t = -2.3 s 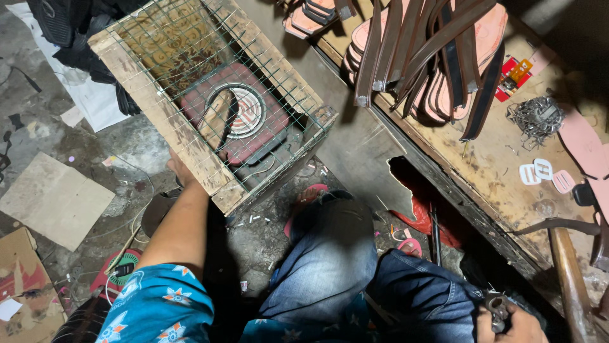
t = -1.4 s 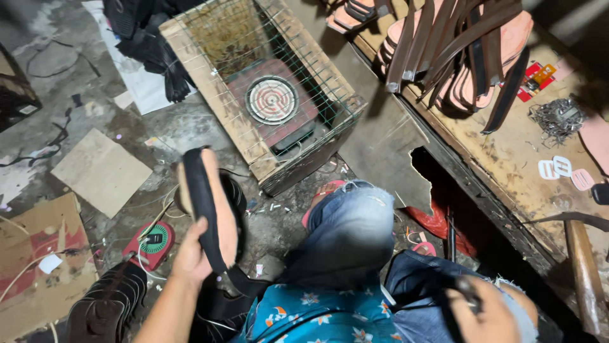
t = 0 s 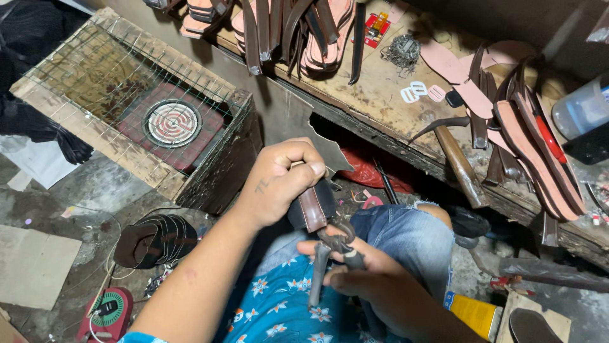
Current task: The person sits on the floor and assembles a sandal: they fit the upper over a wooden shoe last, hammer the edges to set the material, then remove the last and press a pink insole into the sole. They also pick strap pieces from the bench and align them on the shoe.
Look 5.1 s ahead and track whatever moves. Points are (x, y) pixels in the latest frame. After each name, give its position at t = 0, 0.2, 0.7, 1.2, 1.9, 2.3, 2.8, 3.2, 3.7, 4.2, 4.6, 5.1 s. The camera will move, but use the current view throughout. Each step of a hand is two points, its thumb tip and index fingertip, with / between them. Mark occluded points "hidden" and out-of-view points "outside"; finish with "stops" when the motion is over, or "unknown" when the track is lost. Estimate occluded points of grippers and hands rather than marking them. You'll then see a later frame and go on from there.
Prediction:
black shoe on wooden last: (313, 202) (315, 218) (332, 203) (341, 204) (325, 193) (327, 191) (294, 182) (300, 187) (312, 194) (304, 195) (294, 192) (287, 191)
metal pincers: (335, 253) (355, 252) (364, 235) (363, 231) (348, 224) (339, 224) (314, 213) (318, 227) (337, 215) (332, 214) (315, 210) (312, 210)
left hand: (319, 171)/(317, 180) (322, 184)/(313, 188) (333, 164)/(319, 173) (339, 166)/(331, 172) (332, 203)/(331, 172) (326, 207)/(330, 171) (296, 195)/(303, 164) (300, 198)/(309, 169) (314, 207)/(325, 174) (306, 206)/(312, 178) (301, 200)/(300, 180) (288, 204)/(291, 177)
right hand: (335, 274)/(318, 232) (358, 269)/(330, 259) (355, 248)/(360, 215) (351, 228)/(361, 210) (349, 237)/(353, 218) (342, 240)/(351, 224) (313, 228)/(317, 201) (310, 242)/(293, 201) (338, 236)/(338, 203) (330, 232)/(327, 205) (320, 224)/(323, 205) (306, 227)/(314, 208)

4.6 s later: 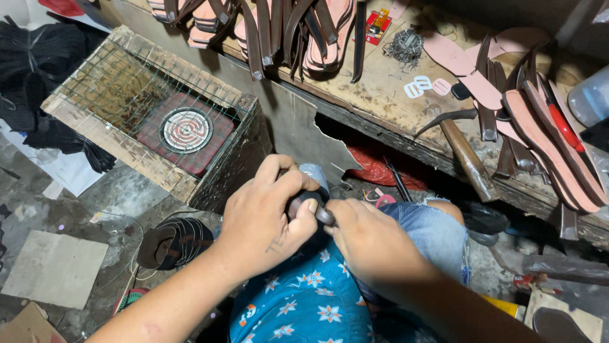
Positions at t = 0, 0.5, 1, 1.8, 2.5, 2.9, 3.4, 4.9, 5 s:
black shoe on wooden last: (304, 202) (297, 202) (295, 200) (288, 199) (278, 200) (346, 206) (358, 217) (361, 204) (357, 205)
metal pincers: (326, 218) (323, 218) (317, 222) (301, 225) (289, 228) (378, 294) hidden hidden hidden
wooden-handled cobbler's hammer: (465, 155) (465, 155) (465, 155) (465, 155) (465, 155) (465, 155) (460, 148) (385, 229) (419, 235)
left hand: (311, 210)/(310, 190) (299, 214)/(300, 187) (299, 215)/(300, 187) (279, 214)/(278, 186) (267, 208)/(259, 185) (301, 195)/(306, 189) (318, 213)/(323, 202) (329, 226)/(324, 184) (328, 227)/(323, 185)
right hand: (332, 232)/(334, 212) (319, 235)/(326, 216) (313, 236)/(325, 221) (295, 243)/(305, 230) (283, 245)/(293, 224) (382, 304)/(377, 273) (447, 172)/(467, 147) (377, 247)/(372, 216) (389, 233)/(392, 237)

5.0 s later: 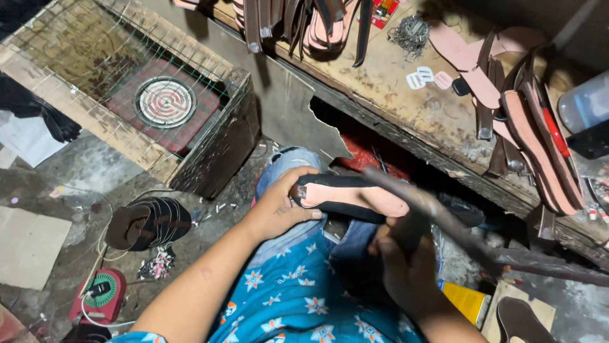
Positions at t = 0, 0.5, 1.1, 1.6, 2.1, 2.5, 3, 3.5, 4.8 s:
black shoe on wooden last: (349, 197) (358, 196) (359, 201) (313, 214) (341, 225) (342, 222) (368, 234) (379, 235) (378, 233)
metal pincers: hidden hidden hidden hidden (391, 291) (391, 291) (441, 266) (437, 243) (436, 240)
wooden-handled cobbler's hammer: (411, 232) (354, 208) (433, 134) (450, 141) stops
left hand: (318, 218)/(315, 174) (322, 215)/(320, 171) (321, 219)/(323, 173) (298, 188)/(312, 145) (348, 200)/(357, 167) (355, 194)/(358, 163) (392, 225)/(396, 183) (398, 241)/(412, 204) (399, 230)/(412, 207)
right hand: (381, 228)/(381, 231) (350, 231)/(360, 216) (426, 151)/(446, 132) (395, 166)/(408, 144) (375, 199)/(379, 187) (368, 268)/(387, 240) (414, 270)/(425, 251) (414, 251)/(421, 240) (417, 250)/(418, 239)

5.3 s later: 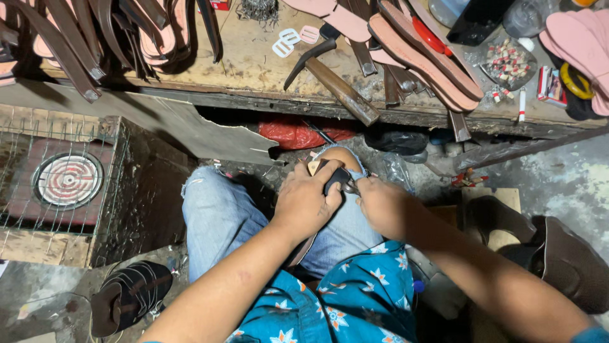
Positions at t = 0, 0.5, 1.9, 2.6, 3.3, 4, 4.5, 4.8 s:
black shoe on wooden last: (319, 202) (319, 198) (289, 229) (277, 234) (274, 241) (281, 239) (271, 230) (269, 232)
metal pincers: (353, 190) (352, 190) (311, 244) (301, 247) (298, 250) (308, 245) (290, 237) (295, 243)
left hand: (338, 190)/(338, 163) (339, 190)/(340, 166) (298, 240)/(293, 201) (287, 247)/(286, 210) (282, 249)/(280, 219) (290, 247)/(288, 219) (276, 242)/(265, 208) (276, 235)/(267, 211)
right hand: (361, 200)/(362, 194) (360, 202)/(366, 198) (325, 253)/(325, 228) (331, 248)/(316, 220) (330, 254)/(330, 247) (344, 249)/(340, 240) (312, 252)/(312, 231) (309, 257)/(316, 236)

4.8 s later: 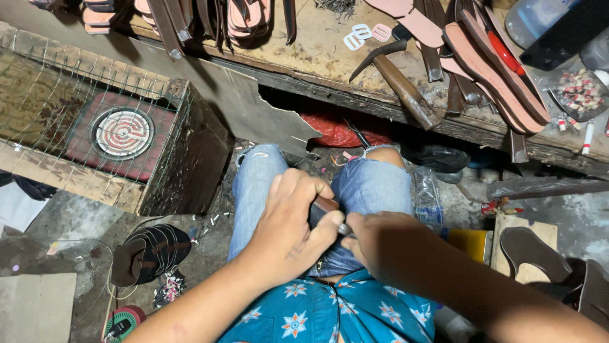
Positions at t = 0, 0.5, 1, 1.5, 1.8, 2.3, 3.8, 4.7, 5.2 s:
black shoe on wooden last: (324, 214) (314, 211) (356, 207) (333, 189) (347, 160) (315, 174) (314, 174) (318, 183) (308, 190)
metal pincers: (345, 230) (377, 266) (387, 266) stops
wooden-handled cobbler's hammer: (402, 89) (402, 89) (402, 82) (464, 184) (496, 213) (436, 216) (416, 209) (390, 227) (437, 222)
left hand: (329, 219)/(326, 194) (329, 221)/(327, 168) (374, 207)/(397, 173) (368, 203)/(364, 149) (377, 180)/(394, 118) (350, 198)/(354, 166) (337, 198)/(336, 155) (330, 206)/(317, 153) (322, 205)/(308, 161)
right hand: (347, 248)/(357, 230) (383, 265)/(387, 248) (401, 111)/(420, 87) (442, 201)/(442, 191) (459, 223)/(455, 222) (419, 234)/(430, 224) (391, 219)/(402, 209) (397, 233)/(387, 190) (417, 229)/(427, 176)

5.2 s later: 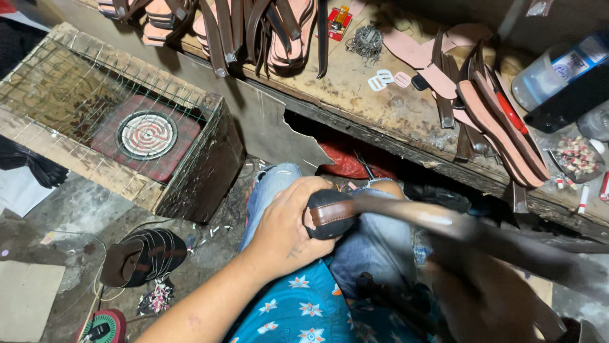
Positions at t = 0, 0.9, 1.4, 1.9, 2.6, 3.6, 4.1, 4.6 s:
black shoe on wooden last: (329, 214) (296, 228) (294, 224) (301, 235) (292, 198) (344, 210) (344, 204) (341, 203)
wooden-handled cobbler's hammer: (457, 255) (379, 227) (382, 225) (400, 207) (381, 225) (408, 224) (400, 227) (400, 232)
left hand: (340, 230)/(333, 188) (281, 184)/(318, 171) (284, 160)/(317, 173) (296, 185)/(328, 207) (243, 140)/(280, 149) (327, 219)/(320, 196) (335, 207)/(319, 196) (334, 200)/(318, 188)
right hand: (427, 264)/(440, 216) (375, 251)/(377, 210) (370, 245)/(375, 209) (384, 226)/(383, 209) (366, 243)/(368, 231) (403, 240)/(416, 208) (397, 238)/(402, 210) (397, 244)/(403, 217)

